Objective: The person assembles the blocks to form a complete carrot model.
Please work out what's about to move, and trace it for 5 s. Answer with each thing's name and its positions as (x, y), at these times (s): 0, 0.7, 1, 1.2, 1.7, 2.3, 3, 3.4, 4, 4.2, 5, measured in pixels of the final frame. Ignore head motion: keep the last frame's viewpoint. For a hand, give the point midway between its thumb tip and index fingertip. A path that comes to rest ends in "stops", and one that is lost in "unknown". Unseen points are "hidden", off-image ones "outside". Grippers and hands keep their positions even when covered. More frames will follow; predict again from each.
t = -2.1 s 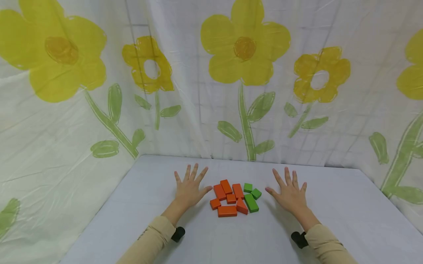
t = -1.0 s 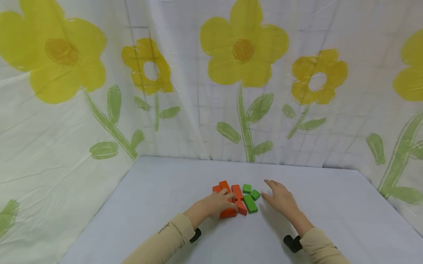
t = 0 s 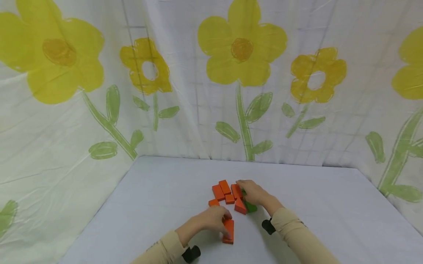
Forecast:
orange rectangular block: (237, 191) (239, 189) (242, 185) (243, 203) (241, 231) stops
orange rectangular block: (218, 192) (218, 192) (218, 192) (218, 192) (218, 192) (218, 192) (218, 192) (216, 191) (227, 185) (239, 196) (249, 230)
right hand: (238, 190) (236, 188) (239, 187) (240, 205) (237, 232) (235, 233) (223, 197) (214, 192) (224, 187) (235, 198) (244, 235)

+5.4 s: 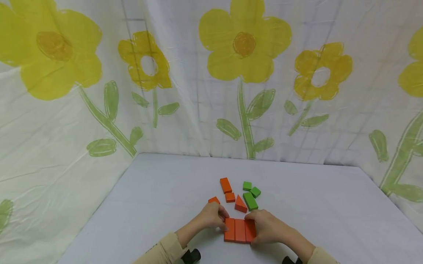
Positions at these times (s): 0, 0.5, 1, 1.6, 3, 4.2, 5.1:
orange square block: (213, 200) (213, 200) (213, 200) (214, 201) (239, 256) (235, 248) (235, 248)
right hand: (244, 233) (243, 233) (233, 207) (215, 203) (231, 261) (232, 241) (227, 199)

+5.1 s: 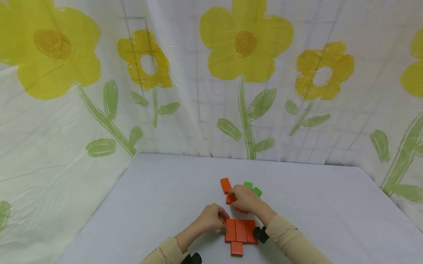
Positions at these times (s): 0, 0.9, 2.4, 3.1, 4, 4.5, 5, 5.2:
orange square block: (230, 199) (239, 203) (249, 250) stops
orange rectangular block: (225, 185) (225, 185) (225, 185) (225, 185) (225, 184) (227, 187) (237, 215) (241, 238)
right hand: (228, 200) (236, 205) (247, 254) (239, 223) (227, 191) (230, 193) (241, 220) (244, 241)

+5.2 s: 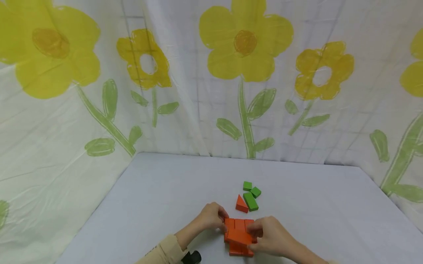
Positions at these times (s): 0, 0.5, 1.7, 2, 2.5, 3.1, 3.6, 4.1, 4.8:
orange rectangular block: (240, 238) (241, 260) stops
orange triangular block: (241, 205) (241, 205) (241, 205) (241, 205) (240, 203) (242, 223) (244, 262) hidden hidden
right hand: (244, 241) (246, 262) (242, 246) (242, 206) (239, 205) (241, 227) outside outside (245, 241)

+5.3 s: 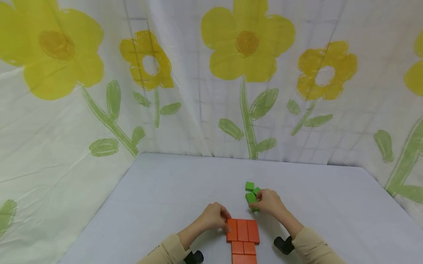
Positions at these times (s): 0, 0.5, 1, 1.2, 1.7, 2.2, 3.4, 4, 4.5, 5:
green rectangular block: (252, 201) (247, 202) (241, 213) stops
green square block: (249, 186) (249, 186) (249, 186) (249, 186) (249, 186) (248, 187) (228, 203) stops
right hand: (251, 203) (248, 206) (241, 214) (241, 214) (241, 214) (247, 188) (226, 203) (226, 204) (245, 190) (254, 195)

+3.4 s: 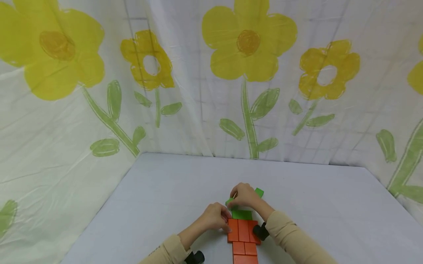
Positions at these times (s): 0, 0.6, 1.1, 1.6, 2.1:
right hand: (227, 203) (227, 204) (246, 190) (256, 195) unknown

